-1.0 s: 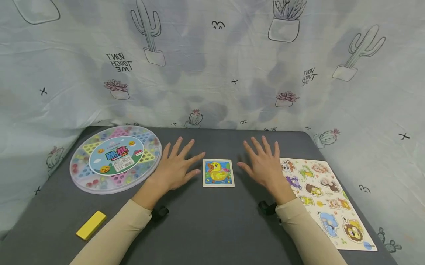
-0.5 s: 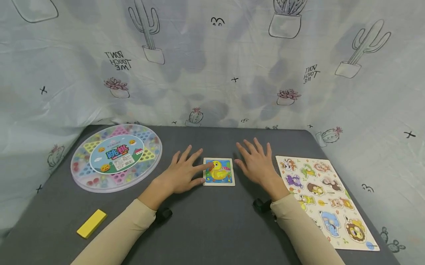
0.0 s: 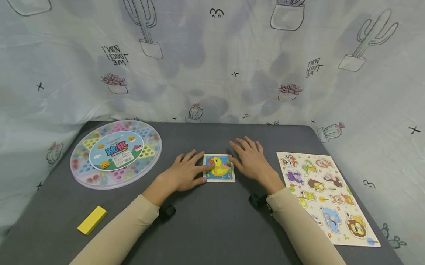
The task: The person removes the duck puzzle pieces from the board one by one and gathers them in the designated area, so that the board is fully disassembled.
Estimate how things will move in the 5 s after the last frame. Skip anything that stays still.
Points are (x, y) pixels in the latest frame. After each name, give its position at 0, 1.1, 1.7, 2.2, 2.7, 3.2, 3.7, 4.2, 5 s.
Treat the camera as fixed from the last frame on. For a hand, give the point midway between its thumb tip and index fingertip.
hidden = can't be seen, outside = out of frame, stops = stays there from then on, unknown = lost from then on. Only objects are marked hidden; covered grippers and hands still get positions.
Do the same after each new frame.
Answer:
right hand: (228, 151) (213, 156) (211, 160) (210, 163) (210, 164) (211, 163) (210, 163) (210, 164) (207, 158)

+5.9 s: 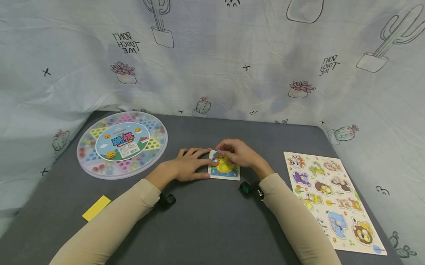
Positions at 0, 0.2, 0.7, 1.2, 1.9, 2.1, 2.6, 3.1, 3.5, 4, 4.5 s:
blue corner puzzle piece with orange beak: (218, 157) (220, 155) (228, 150) (240, 151) (247, 157) stops
right hand: (216, 153) (217, 151) (225, 146) (238, 147) (246, 153) (246, 154) (245, 156) (244, 154) (233, 153) (220, 154) (217, 158)

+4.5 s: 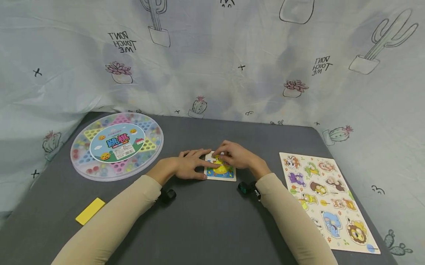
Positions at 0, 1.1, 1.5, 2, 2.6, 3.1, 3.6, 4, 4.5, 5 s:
puzzle piece with yellow duck head: (219, 159) (219, 158) (219, 158) (220, 156) (226, 150) (239, 150) (248, 153) (253, 157) stops
right hand: (214, 158) (215, 156) (215, 158) (215, 153) (223, 150) (236, 150) (246, 152) (250, 156) stops

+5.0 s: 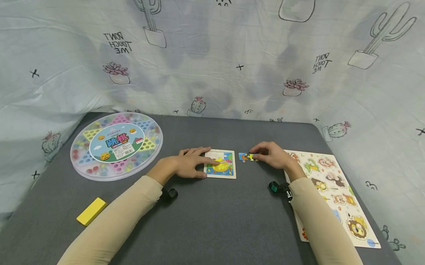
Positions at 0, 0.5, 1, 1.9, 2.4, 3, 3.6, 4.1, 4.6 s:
right hand: (251, 155) (251, 154) (242, 152) (223, 158) (222, 160) (222, 160) (224, 159) (223, 155) (226, 154)

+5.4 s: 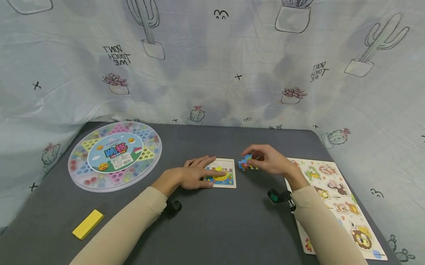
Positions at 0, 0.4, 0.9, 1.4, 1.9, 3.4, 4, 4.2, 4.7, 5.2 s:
blue corner puzzle piece with pink patch: (246, 160) (256, 160) (263, 163) (265, 166) (265, 166) hidden (265, 167) stops
left hand: (217, 181) (218, 181) (217, 181) (216, 181) (216, 181) (208, 186) unknown
right hand: (243, 160) (253, 161) (261, 163) (263, 166) (264, 166) (229, 164) (211, 167) (209, 168) stops

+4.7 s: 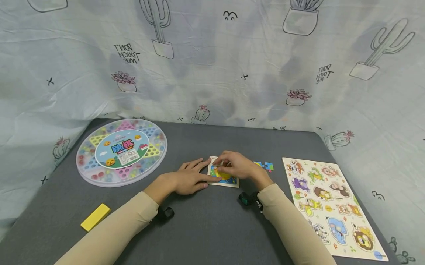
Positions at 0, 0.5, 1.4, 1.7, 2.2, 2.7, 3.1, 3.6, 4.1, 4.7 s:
blue and yellow edge puzzle piece: (214, 170) (215, 170) (215, 169) (216, 168) (219, 166) (231, 165) (244, 165) (250, 172) (248, 174) (248, 176)
right hand: (213, 169) (213, 168) (213, 167) (212, 167) (217, 163) (228, 164) (241, 164) (248, 170) (246, 173) (246, 174)

